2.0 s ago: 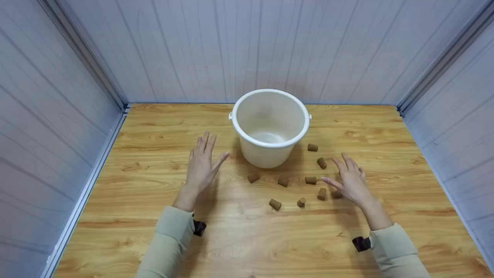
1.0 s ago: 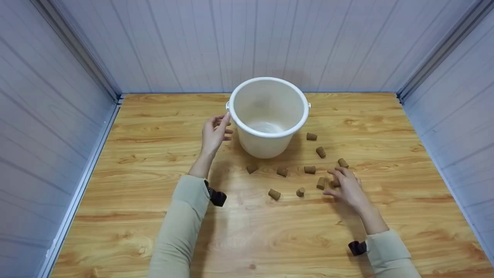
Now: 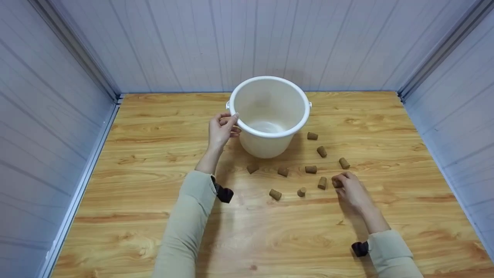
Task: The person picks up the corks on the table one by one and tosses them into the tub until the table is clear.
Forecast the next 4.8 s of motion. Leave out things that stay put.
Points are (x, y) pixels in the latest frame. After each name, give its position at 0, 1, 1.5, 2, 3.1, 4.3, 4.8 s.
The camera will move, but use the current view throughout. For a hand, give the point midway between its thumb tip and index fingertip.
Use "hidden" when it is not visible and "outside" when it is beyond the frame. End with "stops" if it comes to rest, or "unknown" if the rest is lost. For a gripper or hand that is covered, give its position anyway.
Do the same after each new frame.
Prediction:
brown cork: (337, 182) (336, 181) (328, 164) (310, 135) (280, 108) (251, 126) (251, 126)
right hand: (332, 182) (333, 179) (323, 163) (305, 134) (279, 105) (300, 112) (308, 135)

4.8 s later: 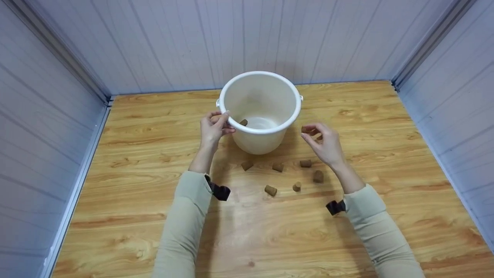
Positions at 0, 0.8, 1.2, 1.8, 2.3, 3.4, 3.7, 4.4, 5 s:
brown cork: (318, 176) (318, 176) (318, 176) (318, 175) (318, 174) (319, 172) (319, 165) (311, 142) (293, 115)
right hand: (300, 130) (308, 157) (312, 165) (314, 171) (314, 173) (313, 171) (315, 164) (306, 141) (289, 115)

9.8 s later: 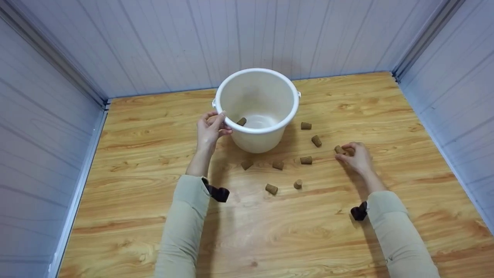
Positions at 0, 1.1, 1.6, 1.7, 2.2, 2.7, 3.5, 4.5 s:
brown cork: (340, 150) (338, 149) (332, 141) (330, 139) (313, 126) (286, 109) hidden hidden
right hand: (337, 149) (336, 148) (330, 141) (328, 139) (311, 126) (284, 109) (257, 88) (272, 89)

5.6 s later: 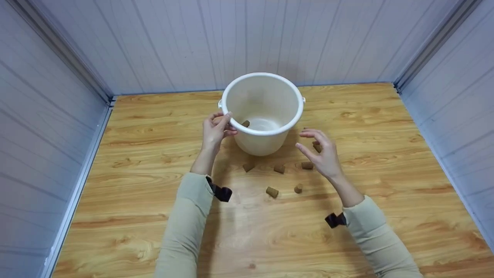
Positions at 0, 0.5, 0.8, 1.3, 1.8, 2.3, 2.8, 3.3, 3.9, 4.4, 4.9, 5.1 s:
brown cork: (298, 189) (298, 189) (298, 189) (298, 189) (298, 189) (299, 188) (299, 187) (299, 185) (299, 164) (290, 141) (281, 117) (276, 111)
right hand: (296, 139) (295, 159) (295, 167) (296, 179) (295, 185) (295, 187) (296, 186) (296, 184) (297, 164) (289, 140) (277, 117) (273, 110)

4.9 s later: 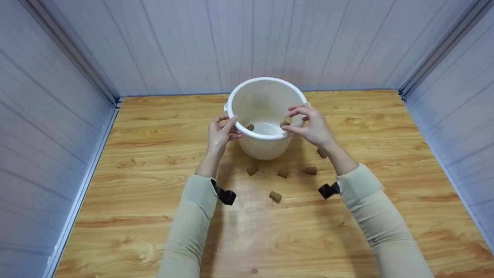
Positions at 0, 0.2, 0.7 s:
brown cork: (286, 121) (281, 115) (275, 104)
right hand: (283, 122) (278, 115) (271, 105)

